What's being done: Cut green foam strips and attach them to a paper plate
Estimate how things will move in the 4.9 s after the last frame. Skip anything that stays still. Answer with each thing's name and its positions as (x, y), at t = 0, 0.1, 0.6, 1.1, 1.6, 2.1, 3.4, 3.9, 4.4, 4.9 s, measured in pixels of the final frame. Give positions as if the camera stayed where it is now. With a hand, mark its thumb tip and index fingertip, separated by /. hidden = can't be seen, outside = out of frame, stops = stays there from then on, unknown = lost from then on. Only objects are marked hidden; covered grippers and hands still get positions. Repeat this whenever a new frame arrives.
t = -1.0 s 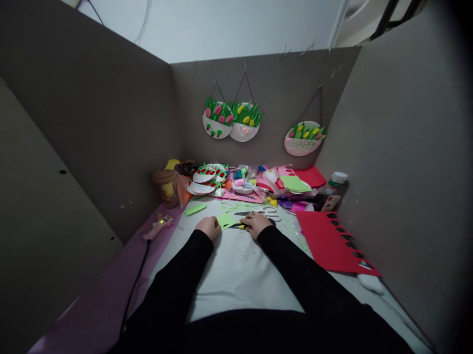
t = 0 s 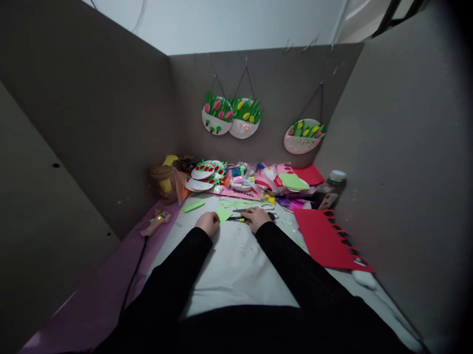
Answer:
black and yellow utility knife: (247, 219) (247, 220) (247, 220) (245, 222) (237, 228) (254, 219) (260, 214) stops
white-handled scissors: (256, 207) (256, 207) (256, 207) (256, 207) (256, 207) (256, 207) (256, 207) (256, 207) (260, 197) (261, 194)
narrow light green strip: hidden hidden hidden hidden hidden hidden (225, 208) (217, 207) stops
left hand: (217, 223)/(219, 223) (216, 224)/(221, 224) (217, 226)/(220, 225) (217, 226)/(220, 223) (216, 224)/(222, 223) (219, 223)/(216, 223) (227, 214)/(223, 216) stops
right hand: (248, 221)/(240, 215) (248, 221)/(241, 215) (247, 222)/(240, 217) (245, 224)/(239, 220) (238, 230)/(231, 226) (255, 220)/(250, 213) (236, 216)/(237, 220) (270, 207)/(267, 206) (264, 206)/(261, 204) (264, 209)/(262, 203)

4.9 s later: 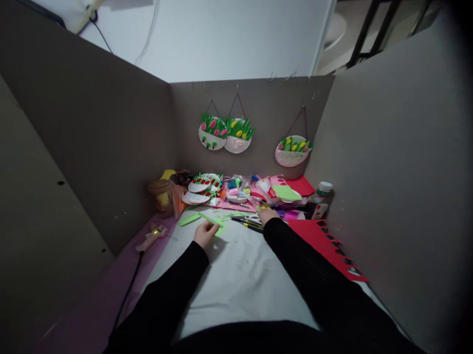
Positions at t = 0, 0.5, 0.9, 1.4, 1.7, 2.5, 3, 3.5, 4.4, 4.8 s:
white-handled scissors: (255, 206) (248, 214) (241, 223) (245, 224) (239, 229) (238, 233) stops
narrow light green strip: (211, 219) (210, 209) (211, 211) (211, 212) (210, 211) (208, 210) (209, 210) (210, 209) (213, 210) (215, 211)
left hand: (220, 225)/(214, 231) (222, 211)/(219, 215) (220, 212)/(219, 216) (221, 213)/(219, 216) (221, 213)/(218, 216) (219, 214)/(217, 217) (218, 213)/(217, 218) (218, 212)/(216, 218) (221, 215)/(220, 219) (223, 217)/(221, 222)

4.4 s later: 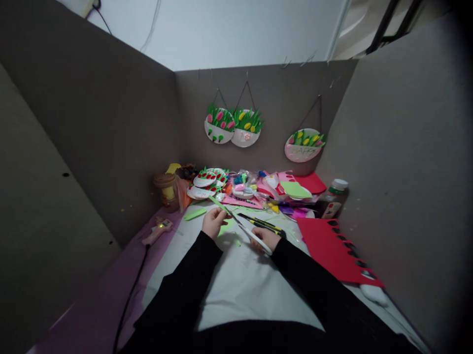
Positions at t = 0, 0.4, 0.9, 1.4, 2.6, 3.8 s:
narrow light green strip: (220, 205) (221, 206) (221, 206) (222, 206) (222, 209) (225, 213)

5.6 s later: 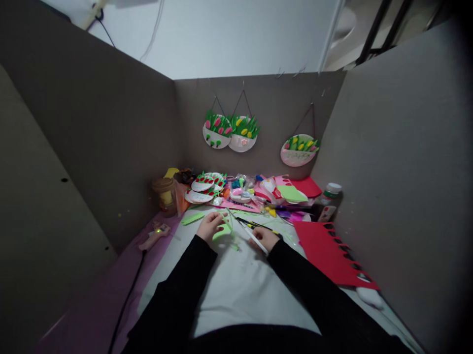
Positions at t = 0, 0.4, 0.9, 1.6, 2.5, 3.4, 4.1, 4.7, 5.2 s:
white-handled scissors: (247, 233) (253, 228) (260, 226) stops
narrow light green strip: (228, 221) (226, 221) (240, 235) (242, 234) (209, 212) (194, 217) stops
left hand: (224, 216)/(221, 220) (224, 214)/(221, 219) (241, 225)/(237, 229) (243, 229)/(240, 233) (203, 214)/(205, 215) unknown

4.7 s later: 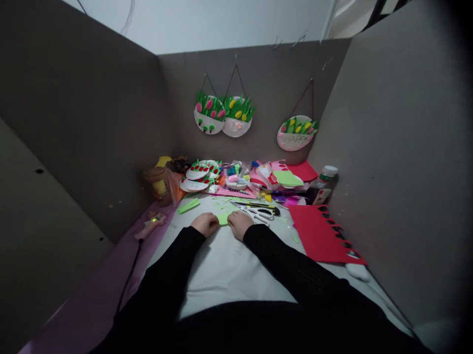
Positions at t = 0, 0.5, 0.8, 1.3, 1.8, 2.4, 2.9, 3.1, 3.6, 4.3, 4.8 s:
left hand: (218, 227)/(219, 226) (214, 223)/(213, 227) (213, 224)/(213, 226) (210, 226)/(209, 225) (218, 227)/(220, 228) (202, 225)/(206, 225) (218, 225)/(219, 228) (218, 224)/(218, 226) (218, 223)/(217, 225) (209, 224)/(209, 226) (215, 226)/(220, 226)
right hand: (230, 222)/(229, 223) (230, 220)/(231, 221) (230, 219)/(231, 220) (232, 219)/(234, 218) (230, 224)/(223, 224) (240, 220)/(237, 221) (223, 225)/(223, 226) (225, 224)/(223, 225) (227, 223)/(223, 224) (231, 219)/(229, 217) (226, 224)/(224, 225)

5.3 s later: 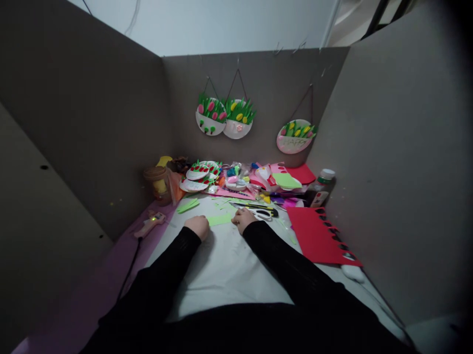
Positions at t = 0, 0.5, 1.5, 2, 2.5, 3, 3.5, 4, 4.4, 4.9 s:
black and yellow utility knife: (256, 208) (257, 206) (247, 200) (242, 221) (244, 218) (245, 212) (239, 221) (241, 206) (244, 216) (243, 218)
left hand: (204, 228)/(205, 230) (214, 221)/(216, 222) (209, 220)/(212, 220) (211, 221)/(216, 222) (209, 221)/(218, 221) (209, 221)/(217, 219) (209, 224)/(209, 224) (213, 221)/(212, 222) (213, 218)/(213, 219) (210, 221)/(218, 222)
right hand: (236, 222)/(232, 223) (266, 206)/(261, 203) (249, 208)/(251, 205) (246, 217)/(243, 215) (246, 224)/(241, 212) (249, 217)/(244, 206) (240, 225)/(237, 217) (244, 212)/(243, 203) (246, 219)/(241, 212) (245, 219)/(239, 213)

